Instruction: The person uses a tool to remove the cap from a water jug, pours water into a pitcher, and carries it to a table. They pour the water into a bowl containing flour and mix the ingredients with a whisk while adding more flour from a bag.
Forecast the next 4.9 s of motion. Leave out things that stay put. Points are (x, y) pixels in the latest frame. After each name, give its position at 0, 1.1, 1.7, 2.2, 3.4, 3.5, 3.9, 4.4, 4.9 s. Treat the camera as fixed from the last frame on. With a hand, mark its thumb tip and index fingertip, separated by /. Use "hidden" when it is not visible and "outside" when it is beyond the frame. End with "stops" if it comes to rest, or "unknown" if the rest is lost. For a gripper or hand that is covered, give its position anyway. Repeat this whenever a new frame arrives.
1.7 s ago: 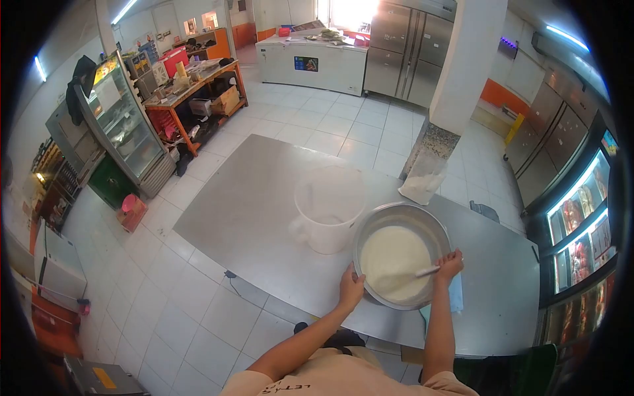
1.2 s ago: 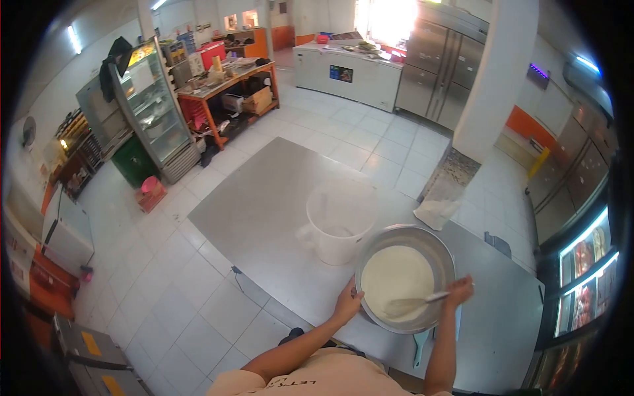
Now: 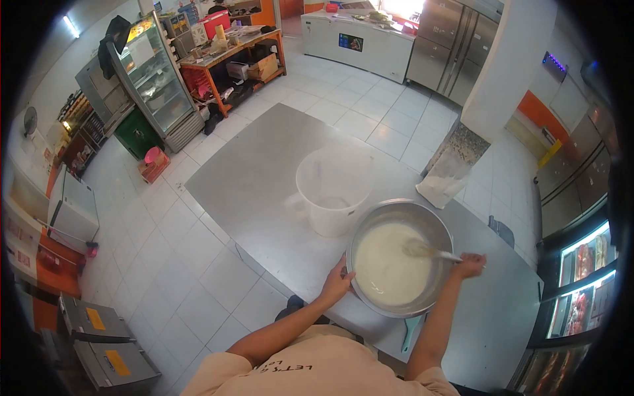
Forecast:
metal whisk: (434, 253) (401, 264) (422, 282) (414, 240) (402, 262) (403, 275) (425, 284) (426, 276) (415, 274)
left hand: (355, 273)/(347, 253) (359, 273)/(350, 254) (359, 272)/(350, 253) (359, 273)/(349, 254) (359, 273)/(350, 255) (357, 273)/(350, 258) (324, 284)/(326, 281) (322, 282)/(324, 280) (319, 279)/(320, 279)
right hand: (483, 254)/(472, 262) (458, 255)/(449, 262) (469, 255)/(461, 264) (461, 233)/(451, 243) (455, 259)/(445, 267) (457, 269)/(447, 278) (477, 304)/(462, 313) (470, 293)/(461, 288) (477, 222)/(484, 218)

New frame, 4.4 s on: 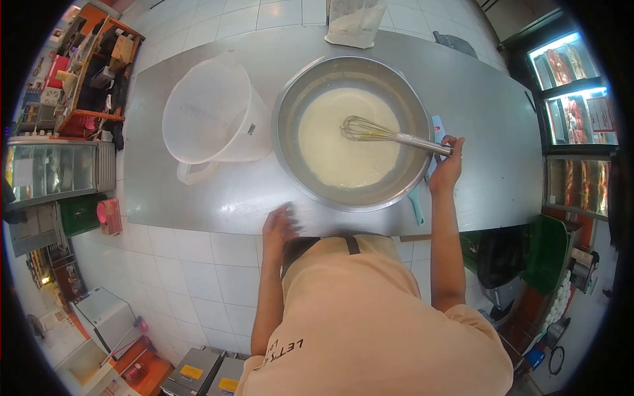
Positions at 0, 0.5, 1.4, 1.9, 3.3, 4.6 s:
metal whisk: (396, 137) (381, 140) stops
clear plastic bag of flour: (354, 23) (354, 23) outside (303, 86) (318, 95) (320, 97)
left hand: (285, 215)/(287, 209) (280, 214)/(282, 210) (293, 206)/(299, 201) (308, 132)/(280, 113) (324, 129)/(287, 111) (327, 134)/(292, 115)
right hand: (463, 140)/(448, 136) (427, 47)/(434, 39) outside (344, 17)/(361, 17) (389, 54)/(388, 59) (384, 53)/(380, 57)

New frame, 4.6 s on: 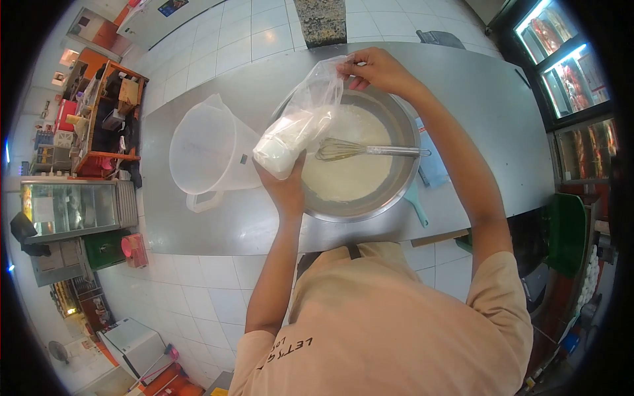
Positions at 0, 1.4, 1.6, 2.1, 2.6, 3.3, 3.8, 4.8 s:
metal whisk: (369, 150) (369, 150) (369, 150) (376, 161) (415, 163) (405, 170) (404, 173) (397, 157)
clear plastic bag of flour: (299, 121) (328, 40) (334, 39) stops
translucent plastic pitcher: (211, 150) (214, 151) (210, 150) (236, 141) (258, 144) (255, 141) (224, 131) (427, 36)
left hand: (304, 154)/(272, 143) (204, 199)/(200, 196) (188, 195)/(191, 189) (185, 147)/(174, 145) (248, 134)/(222, 132) (249, 133)/(217, 125) (149, 134)/(148, 131) (401, 25)/(401, 35)
right hand: (341, 69)/(341, 73) (324, 24)/(322, 8) (358, 99)/(358, 83) (405, 182)/(411, 175) (440, 188)/(445, 185) (428, 190)/(433, 182) (430, 192)/(433, 182) (442, 142)/(433, 155)

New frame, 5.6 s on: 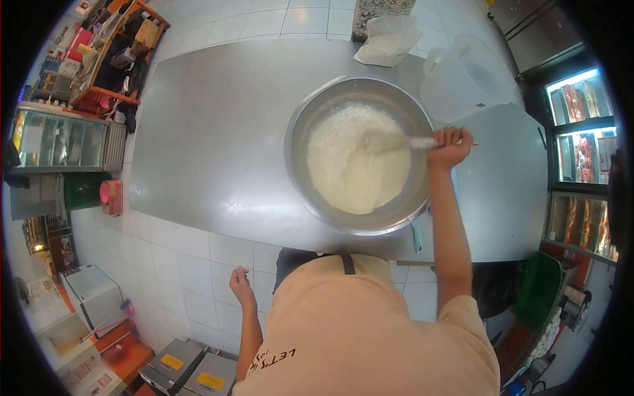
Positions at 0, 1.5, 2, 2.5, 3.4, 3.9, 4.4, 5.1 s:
metal whisk: (411, 143) (379, 128) (417, 131) (415, 157) (398, 149) (392, 122) (403, 180) (419, 163)
left hand: (240, 266)/(248, 273) (312, 200)/(306, 194) (315, 199)/(309, 192) (299, 191)/(292, 178) stops
right hand: (460, 127)/(452, 142) (435, 109)/(428, 124) (463, 101)/(460, 116) (465, 125)/(460, 141) (450, 116)/(447, 133) (448, 106)/(442, 116) (443, 146)/(446, 167) (465, 130)/(463, 144)

